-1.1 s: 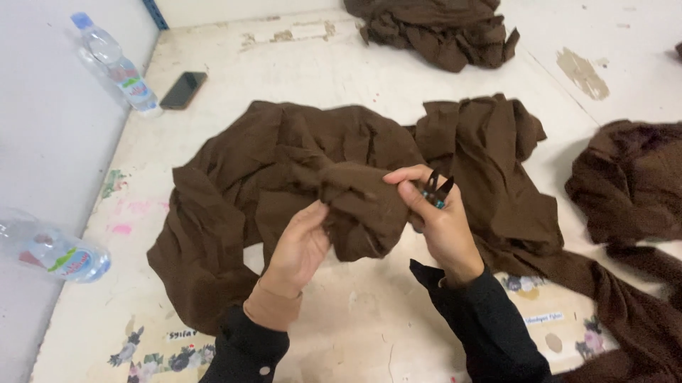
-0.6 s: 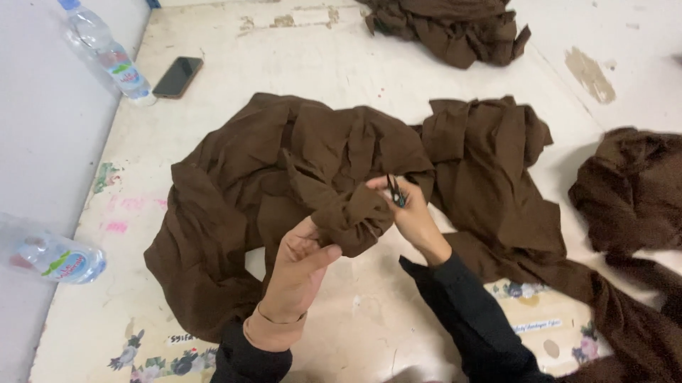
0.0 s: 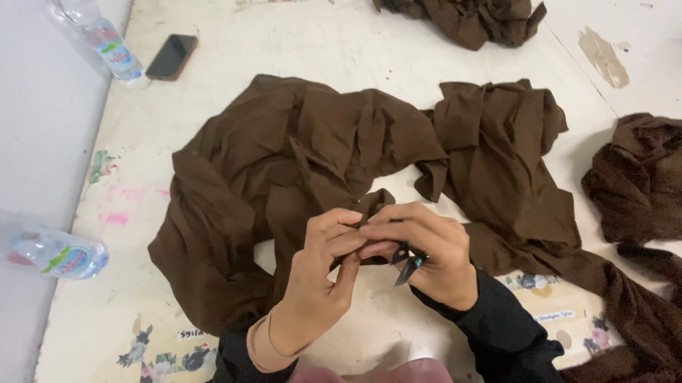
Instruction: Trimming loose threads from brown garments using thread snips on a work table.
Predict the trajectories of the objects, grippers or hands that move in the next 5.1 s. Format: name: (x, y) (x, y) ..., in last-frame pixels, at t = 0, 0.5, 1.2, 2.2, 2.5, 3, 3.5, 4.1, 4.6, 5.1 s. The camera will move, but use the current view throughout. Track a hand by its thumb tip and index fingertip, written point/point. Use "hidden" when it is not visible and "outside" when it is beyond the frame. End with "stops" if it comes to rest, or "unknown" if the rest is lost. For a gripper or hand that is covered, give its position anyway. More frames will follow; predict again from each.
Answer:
brown shirt: (288, 179) (285, 165) (298, 160) (303, 165) (302, 166) (298, 171) (296, 172) (295, 173) (299, 175) (294, 184)
black and teal thread snips: (409, 264) (421, 216) (443, 195) (396, 213) (405, 214) (454, 221) (417, 227) (418, 222) (438, 223) (413, 201)
left hand: (355, 253)/(358, 226) (373, 225)/(371, 203) (375, 221)/(375, 231) (373, 224)/(374, 227) (372, 224)/(372, 222) (359, 233)/(360, 241) (362, 244)/(352, 257) (355, 240)/(349, 253) (369, 240)/(358, 254) (346, 227)/(347, 249)
right hand: (364, 248)/(366, 230) (378, 219)/(374, 219) (426, 200)/(418, 194) (388, 222)/(386, 207) (401, 216)/(403, 204) (420, 219)/(419, 214) (404, 252)/(408, 203) (401, 229)/(397, 220) (415, 211)/(405, 227) (406, 225)/(375, 222)

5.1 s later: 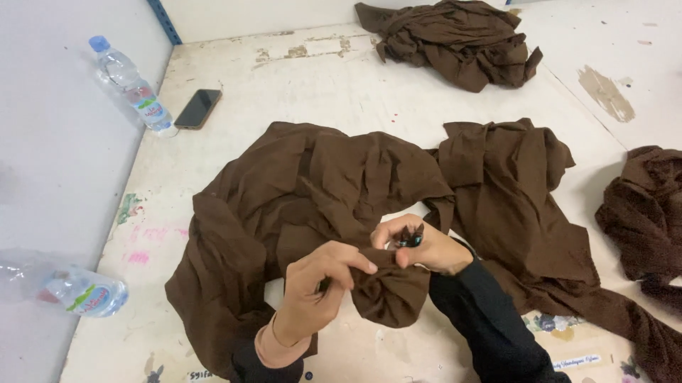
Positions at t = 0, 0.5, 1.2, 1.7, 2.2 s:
black and teal thread snips: (410, 237) (427, 229) (431, 198) (424, 243) (409, 269)
left hand: (347, 263)/(348, 285) (321, 231)/(316, 264) (307, 215)/(298, 206) (333, 244)/(344, 255) (339, 256)/(350, 264)
right hand: (403, 261)/(377, 257) (389, 245)/(406, 246) (396, 198)/(413, 197) (386, 217)/(396, 218) (367, 254)/(375, 249)

